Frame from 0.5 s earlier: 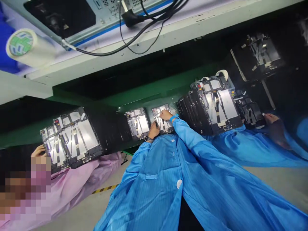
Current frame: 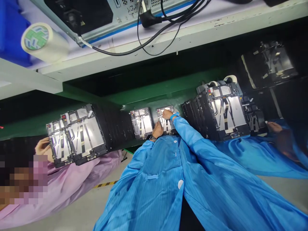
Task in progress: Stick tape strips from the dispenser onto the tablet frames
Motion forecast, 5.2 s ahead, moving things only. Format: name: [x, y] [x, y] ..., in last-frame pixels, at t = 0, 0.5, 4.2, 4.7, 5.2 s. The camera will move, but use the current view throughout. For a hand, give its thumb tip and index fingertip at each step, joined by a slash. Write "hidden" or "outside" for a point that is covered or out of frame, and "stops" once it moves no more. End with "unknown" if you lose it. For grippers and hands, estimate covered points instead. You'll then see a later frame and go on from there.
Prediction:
left hand: [163, 128]/[160, 121] [163, 126]/[159, 119] [171, 130]/[170, 121] [169, 127]/[166, 119] [166, 127]/[163, 119]

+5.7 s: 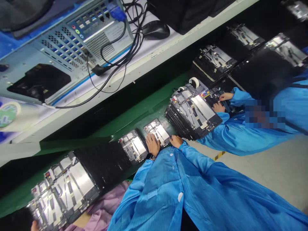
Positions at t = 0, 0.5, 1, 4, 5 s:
silver and black tablet frame: [157, 133] [156, 131] [154, 126] [124, 101] [184, 86]
short stack of tablet frames: [134, 146] [134, 146] [134, 146] [126, 109] [173, 96]
left hand: [159, 140]/[153, 134] [163, 146]/[151, 138] [154, 132]/[151, 133] [127, 117]/[127, 119] [150, 130]/[152, 130]
right hand: [170, 138]/[172, 139] [167, 140]/[169, 137] [164, 133]/[164, 129] [169, 148]/[172, 146] [187, 143]/[186, 141]

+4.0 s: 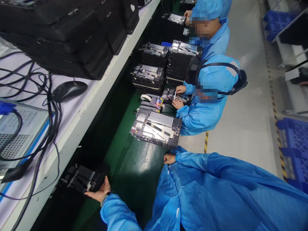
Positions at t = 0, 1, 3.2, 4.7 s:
silver and black tablet frame: [78, 178] [109, 153] stops
short stack of tablet frames: [89, 180] [110, 161] stops
silver and black tablet frame: [156, 127] [156, 127] hidden [147, 165]
left hand: [105, 173]/[108, 173] [137, 167]/[139, 163] [151, 157]/[152, 155] [148, 173]/[143, 172]
right hand: [166, 164]/[167, 161] [176, 147]/[175, 146] unknown

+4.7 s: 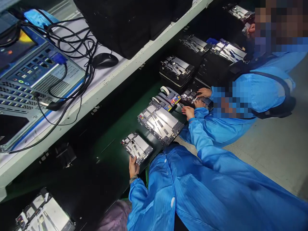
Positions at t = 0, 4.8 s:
right hand: [184, 107]/[184, 107] [177, 108]/[179, 110]

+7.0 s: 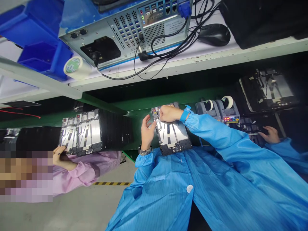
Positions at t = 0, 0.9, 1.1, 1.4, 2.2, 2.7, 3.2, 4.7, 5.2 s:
white tape strip: [157, 119] [159, 119] [162, 118] [164, 118] [165, 117] [165, 117] hidden hidden hidden
left hand: [156, 121]/[150, 115] [157, 122]/[148, 109] [155, 121]/[149, 113] [153, 126]/[148, 118] [176, 137]/[174, 125] [176, 137]/[174, 125] [173, 136]/[170, 123] [153, 121]/[148, 116] [155, 119]/[147, 112]
right hand: [161, 120]/[163, 121] [166, 120]/[164, 117] [168, 121]/[169, 118] [171, 120]/[173, 120] [172, 118]/[174, 118] [172, 117]/[172, 115] [166, 118]/[173, 111] unknown

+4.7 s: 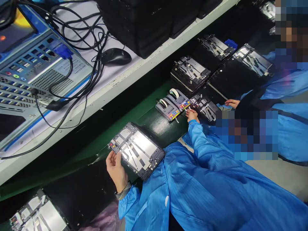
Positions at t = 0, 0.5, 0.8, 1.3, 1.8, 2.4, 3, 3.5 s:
white tape strip: hidden [196, 109] [154, 106] [120, 112] [124, 112] [125, 112] [123, 115] [125, 112]
white tape strip: hidden [190, 112] [152, 114] [129, 117] [131, 118] [132, 119] stops
left hand: [120, 153]/[114, 151] [118, 152]/[106, 151] [133, 131]/[124, 122] [133, 130]/[130, 122] [133, 130]/[130, 123] [134, 130]/[131, 123] stops

